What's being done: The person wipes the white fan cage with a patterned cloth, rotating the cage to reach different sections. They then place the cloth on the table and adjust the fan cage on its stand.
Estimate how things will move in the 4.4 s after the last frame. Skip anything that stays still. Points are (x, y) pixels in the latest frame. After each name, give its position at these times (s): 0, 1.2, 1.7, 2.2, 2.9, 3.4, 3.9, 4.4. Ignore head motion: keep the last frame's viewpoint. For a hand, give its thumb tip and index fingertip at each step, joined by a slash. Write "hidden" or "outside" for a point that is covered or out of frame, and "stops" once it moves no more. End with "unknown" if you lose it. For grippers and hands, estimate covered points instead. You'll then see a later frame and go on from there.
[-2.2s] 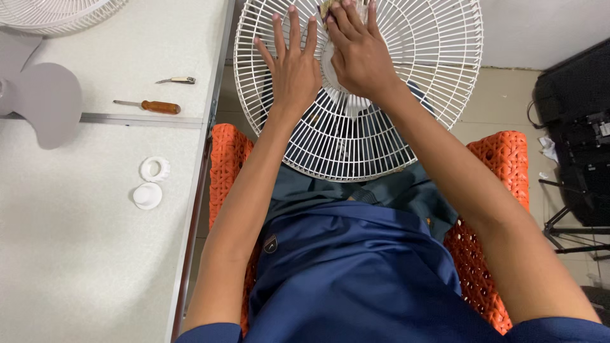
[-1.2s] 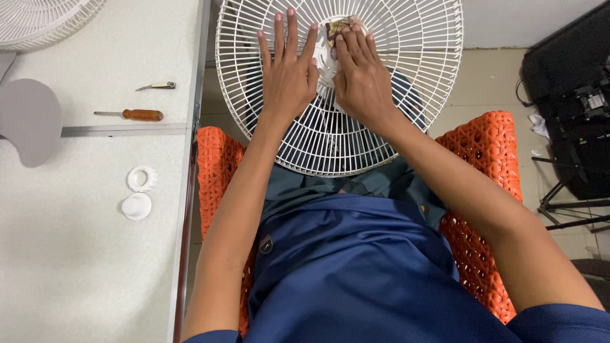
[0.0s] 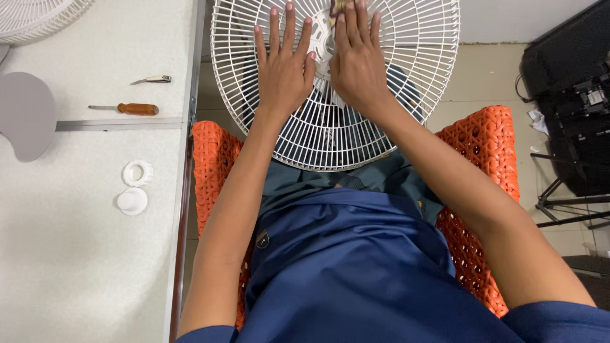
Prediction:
white wire fan cage: (335, 44) (330, 43) (330, 44) (329, 42) (329, 39) (326, 40) (327, 33) (330, 36)
patterned cloth: (343, 9) (368, 16) (360, 32) (375, 36) (372, 54) (363, 61) (344, 49) (332, 47)
left hand: (311, 54)/(308, 21) (307, 53)/(303, 19) (307, 55)/(303, 21) (307, 51)/(303, 16) (306, 51)/(301, 16) (305, 52)/(300, 16) (325, 62)/(312, 27) (312, 67)/(312, 37)
right hand: (341, 44)/(347, 6) (371, 56)/(367, 23) (364, 65)/(361, 37) (371, 70)/(374, 36) (374, 84)/(364, 57) (376, 82)/(361, 60) (346, 93)/(348, 61) (331, 94)/(330, 60)

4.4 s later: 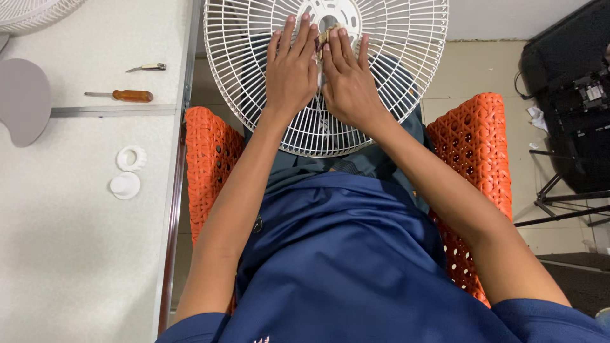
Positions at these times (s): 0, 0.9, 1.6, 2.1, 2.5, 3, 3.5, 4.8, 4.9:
white wire fan cage: (329, 26) (337, 36) (340, 31) (340, 37) (333, 41) (337, 38) (333, 31) (341, 45) (341, 45)
patterned cloth: (331, 37) (297, 66) (293, 44) (301, 49) (310, 30) (321, 5) (287, 12) (240, 57) (230, 58)
left hand: (311, 58)/(311, 27) (268, 73)/(273, 49) (261, 64)/(269, 56) (260, 67)/(268, 63) (259, 69)/(265, 68) (259, 67)/(264, 66) (256, 68)/(261, 67) (235, 46)/(238, 41) (224, 52)/(225, 43)
right hand: (329, 86)/(329, 51) (306, 95)/(296, 62) (307, 75)/(298, 44) (317, 75)/(307, 53) outside/(356, 5) (332, 34)/(324, 11) (299, 50)/(288, 16) (249, 42)/(252, 42) (239, 44)/(238, 39)

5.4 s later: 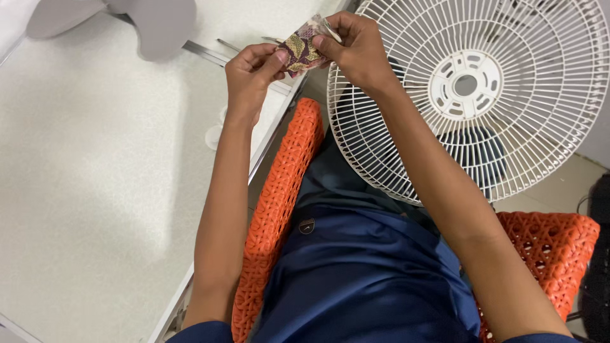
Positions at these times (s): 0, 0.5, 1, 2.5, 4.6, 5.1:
white wire fan cage: (465, 85) (465, 85) (465, 85) (444, 64) outside outside
patterned cloth: (306, 48) (244, 70) (230, 69) (235, 80) stops
left hand: (282, 54)/(281, 50) (220, 57)/(221, 53) (214, 63)/(211, 61) (327, 38)/(315, 22) outside outside
right hand: (314, 39)/(314, 35) (256, 63)/(258, 62) (241, 67)/(247, 60) (393, 38)/(390, 30) unknown

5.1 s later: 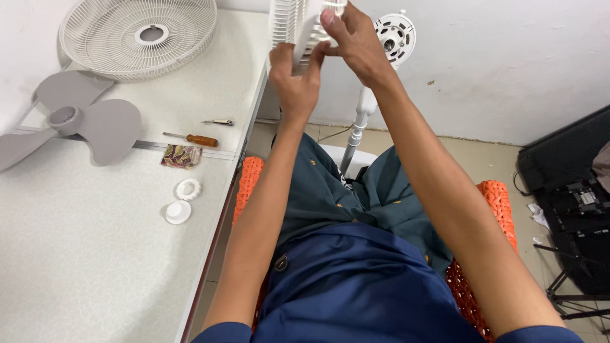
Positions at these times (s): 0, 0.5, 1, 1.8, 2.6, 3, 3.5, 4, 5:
white wire fan cage: (303, 24) (335, 24) (358, 23) (359, 30) (398, 47) (400, 40) (399, 42) (388, 35) (387, 38)
left hand: (321, 48)/(308, 48) (360, 99)/(357, 86) (294, 98)/(276, 86) (293, 106)/(285, 95) (295, 41)/(296, 41) (306, 50)/(301, 46) (306, 92)/(309, 92) (303, 88)/(309, 88) (305, 84)/(311, 87)
right hand: (329, 12)/(321, 5) (381, 65)/(372, 52) (445, 75)/(430, 54) (386, 55)/(388, 41) (367, 71)/(388, 54) (368, 56)/(392, 52) (368, 55)/(390, 45) (385, 61)/(395, 44) (387, 62)/(390, 48)

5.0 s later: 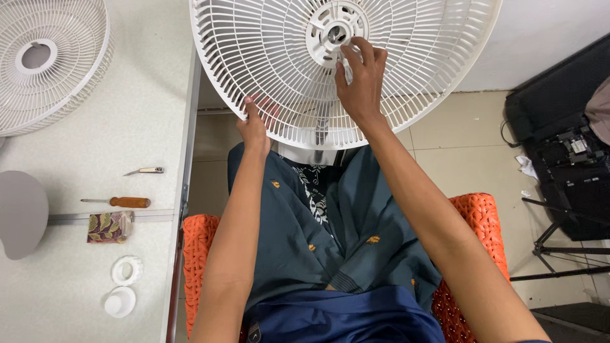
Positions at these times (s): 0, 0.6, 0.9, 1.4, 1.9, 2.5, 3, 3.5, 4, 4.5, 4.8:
white wire fan cage: (337, 33) (339, 32) (342, 30) (339, 28) (335, 27) (339, 21) (336, 21) (344, 30) (339, 30) (342, 37) (341, 36)
left hand: (248, 98)/(258, 96) (244, 87)/(252, 85) (241, 76)/(250, 78) (241, 74)/(245, 76) (265, 101)/(252, 93) (266, 95)/(254, 87) (292, 73)/(276, 45) (335, 57)/(334, 26) (320, 68)/(320, 36) (319, 77)/(322, 40) (320, 80)/(321, 42)
right hand: (340, 66)/(342, 50) (340, 67)/(341, 48) (339, 70)/(342, 50) (339, 64)/(341, 41) (337, 68)/(338, 40) (340, 67)/(337, 39) (341, 65)/(339, 41) (346, 58)/(350, 25) (342, 56)/(353, 20) (346, 61)/(355, 25) (349, 62)/(353, 25)

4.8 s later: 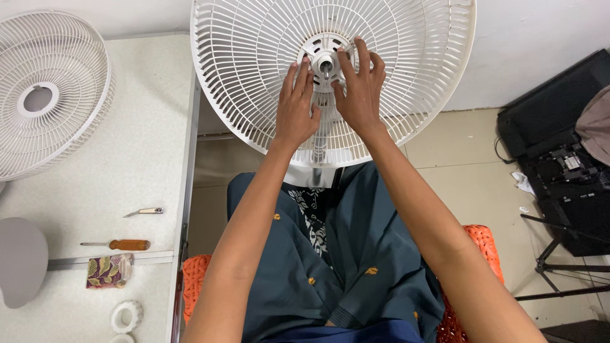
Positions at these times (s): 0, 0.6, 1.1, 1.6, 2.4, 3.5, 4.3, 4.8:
white wire fan cage: (328, 64) (327, 64) (328, 64) (325, 72) (324, 69) (332, 81) (327, 99) (328, 99)
left hand: (310, 106)/(309, 70) (312, 100)/(311, 69) (313, 102)/(314, 73) (299, 118)/(306, 98) (293, 120)/(293, 97) (306, 116)/(307, 88) (330, 132)/(317, 94) (335, 137)/(315, 87)
right hand: (338, 87)/(340, 53) (339, 89)/(339, 54) (341, 91)/(338, 57) (321, 89)/(324, 68) (316, 81)/(321, 73) (328, 96)/(328, 85) (322, 110)/(325, 93) (324, 107)/(323, 94)

